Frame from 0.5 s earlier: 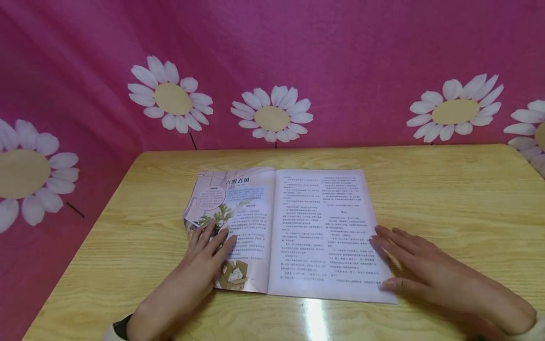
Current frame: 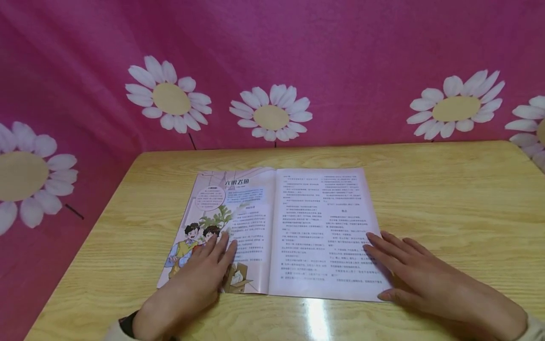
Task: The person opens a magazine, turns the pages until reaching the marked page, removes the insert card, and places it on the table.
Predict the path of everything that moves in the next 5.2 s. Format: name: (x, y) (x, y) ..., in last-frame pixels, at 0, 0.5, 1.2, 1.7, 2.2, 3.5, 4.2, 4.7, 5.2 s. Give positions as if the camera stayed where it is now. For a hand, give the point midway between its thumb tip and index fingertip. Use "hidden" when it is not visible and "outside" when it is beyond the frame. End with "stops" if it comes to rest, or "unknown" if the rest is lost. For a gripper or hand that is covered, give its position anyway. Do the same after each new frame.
left hand: (236, 254) (314, 278) (323, 275) (322, 274) (321, 270) (319, 262) (323, 264) (318, 266) (317, 256)
right hand: (368, 268) (367, 272) (365, 275) (365, 274) (363, 270) (376, 263) (376, 271) (375, 260) (378, 248)

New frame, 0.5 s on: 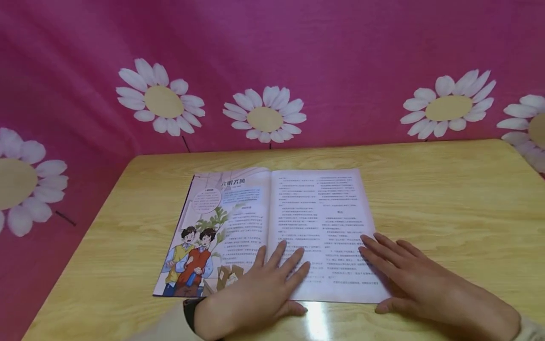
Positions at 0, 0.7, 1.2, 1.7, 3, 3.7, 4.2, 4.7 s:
left hand: (311, 280) (319, 277) (319, 276) (317, 272) (316, 264) (319, 266) (314, 268) (313, 258)
right hand: (363, 273) (361, 276) (361, 275) (360, 271) (372, 264) (372, 272) (371, 261) (374, 249)

